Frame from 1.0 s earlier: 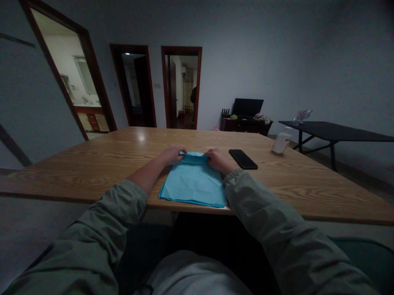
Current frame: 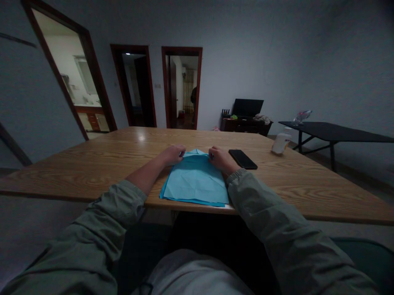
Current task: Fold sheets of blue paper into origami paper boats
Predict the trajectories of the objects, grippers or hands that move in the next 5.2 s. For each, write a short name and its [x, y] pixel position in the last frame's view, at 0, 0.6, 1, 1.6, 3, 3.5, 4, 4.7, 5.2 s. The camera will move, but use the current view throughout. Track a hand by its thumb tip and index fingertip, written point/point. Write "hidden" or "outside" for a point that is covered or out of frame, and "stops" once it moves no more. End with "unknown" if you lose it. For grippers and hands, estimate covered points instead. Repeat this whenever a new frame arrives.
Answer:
light blue creased origami paper: [196, 154] [199, 150] [200, 141] [203, 137] [197, 139] [193, 121] [196, 171] [200, 175] [199, 176]
left hand: [180, 158]/[183, 157] [186, 149]/[182, 152] [185, 140]/[181, 147] [179, 136]/[177, 141] [171, 132]/[165, 133] [166, 123]/[157, 122] [165, 182]/[166, 183] [179, 197]/[179, 197] [185, 203]/[188, 194]
right hand: [212, 159]/[210, 159] [213, 149]/[215, 147] [212, 145]/[211, 146] [229, 134]/[228, 136] [234, 141]/[237, 137] [228, 144]/[230, 142] [220, 150]/[217, 150] [223, 151]/[219, 149] [192, 159]/[197, 157]

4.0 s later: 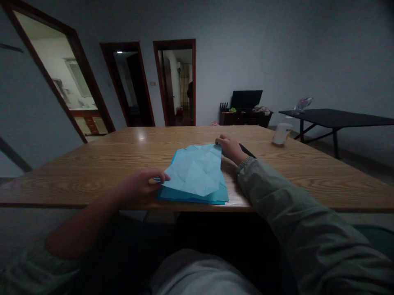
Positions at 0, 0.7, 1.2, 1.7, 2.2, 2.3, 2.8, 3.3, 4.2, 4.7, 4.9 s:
left hand: [161, 184]/[162, 185] [177, 199]/[177, 199] [184, 205]/[187, 195] [209, 153]/[209, 151] [195, 156]/[195, 155] [194, 156]/[193, 154] [191, 157]/[185, 151] [189, 157]/[181, 150] [184, 156]/[183, 150] [178, 146]/[177, 144] [178, 147]/[177, 141]
right hand: [219, 146]/[216, 145] [222, 146]/[219, 145] [190, 157]/[196, 155] unknown

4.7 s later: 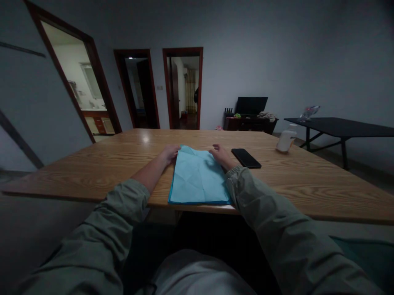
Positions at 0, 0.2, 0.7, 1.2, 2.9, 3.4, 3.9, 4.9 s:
light blue creased origami paper: [199, 173] [198, 172] [198, 164] [202, 163] [211, 179] stops
darker blue paper sheet: [199, 203] [198, 204] [186, 182] [175, 160] [204, 151] stops
left hand: [183, 148]/[182, 146] [183, 149]/[182, 144] [180, 141]/[182, 143] [177, 141]/[175, 140] [186, 142]/[183, 139] unknown
right hand: [211, 151]/[213, 146] [212, 150]/[214, 145] [214, 150]/[213, 151] [218, 149]/[217, 151] [218, 142]/[217, 140] [225, 144]/[221, 143] [221, 151]/[221, 149] [223, 150]/[224, 149]

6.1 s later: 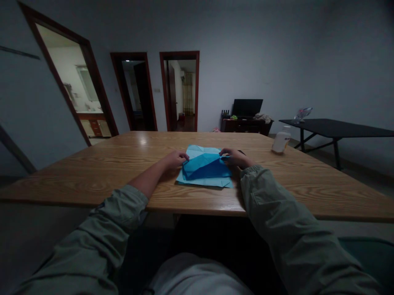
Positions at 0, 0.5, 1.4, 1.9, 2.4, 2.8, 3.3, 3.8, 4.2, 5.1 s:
darker blue paper sheet: [204, 166] [205, 164] [202, 156] [202, 164] [203, 161] [202, 155] [204, 158] [199, 154] [204, 146] [202, 144]
left hand: [185, 161]/[188, 161] [185, 162]/[189, 155] [190, 157]/[189, 152] [185, 152]/[185, 150] [184, 152]/[186, 143] [180, 142]/[180, 138] [183, 143]/[182, 140] [182, 145]/[180, 141] [208, 150]/[207, 139] [195, 134]/[192, 138]
right hand: [221, 161]/[221, 157] [220, 149]/[222, 147] [216, 150]/[215, 147] [217, 152]/[215, 150] unknown

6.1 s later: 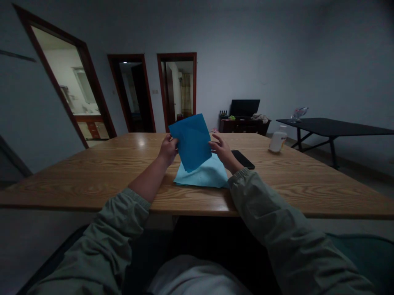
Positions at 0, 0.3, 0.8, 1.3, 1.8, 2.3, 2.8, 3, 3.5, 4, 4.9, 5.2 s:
darker blue paper sheet: [193, 143] [197, 149] [197, 156] [197, 163] [199, 166] [196, 160] [194, 146] [194, 148] [195, 153] [196, 162] stops
left hand: [182, 139]/[179, 135] [191, 145]/[187, 138] [183, 146]/[185, 146] [188, 153]/[190, 149] [204, 173]/[200, 161] [196, 157]/[195, 158] unknown
right hand: [209, 142]/[211, 134] [205, 147]/[205, 145] [212, 146]/[209, 145] [209, 154]/[206, 149] [202, 164]/[202, 158] [207, 154]/[208, 158] [206, 147]/[207, 144] [206, 148]/[205, 146] [212, 153]/[211, 147] [207, 164]/[202, 160] [201, 172]/[198, 166] [200, 171]/[198, 166]

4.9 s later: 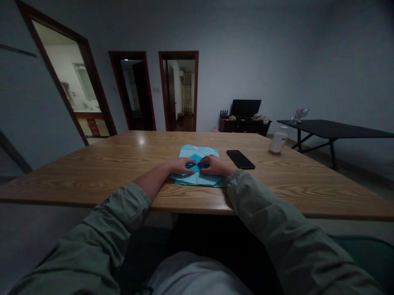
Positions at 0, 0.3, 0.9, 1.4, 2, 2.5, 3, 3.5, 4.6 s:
left hand: [194, 173]/[196, 165] [193, 165]/[194, 164] [181, 164]/[183, 162] [182, 162]/[183, 162] [192, 168]/[197, 166] [180, 162]/[177, 161] [183, 164]/[184, 164] [183, 163]/[185, 160] [184, 163]/[186, 159]
right hand: [202, 171]/[198, 164] [200, 170]/[199, 165] [203, 165]/[201, 165] [205, 162]/[202, 164] [201, 167]/[197, 163] [199, 164]/[202, 165] [204, 165]/[199, 161] [212, 159]/[212, 156] [211, 164]/[209, 162]

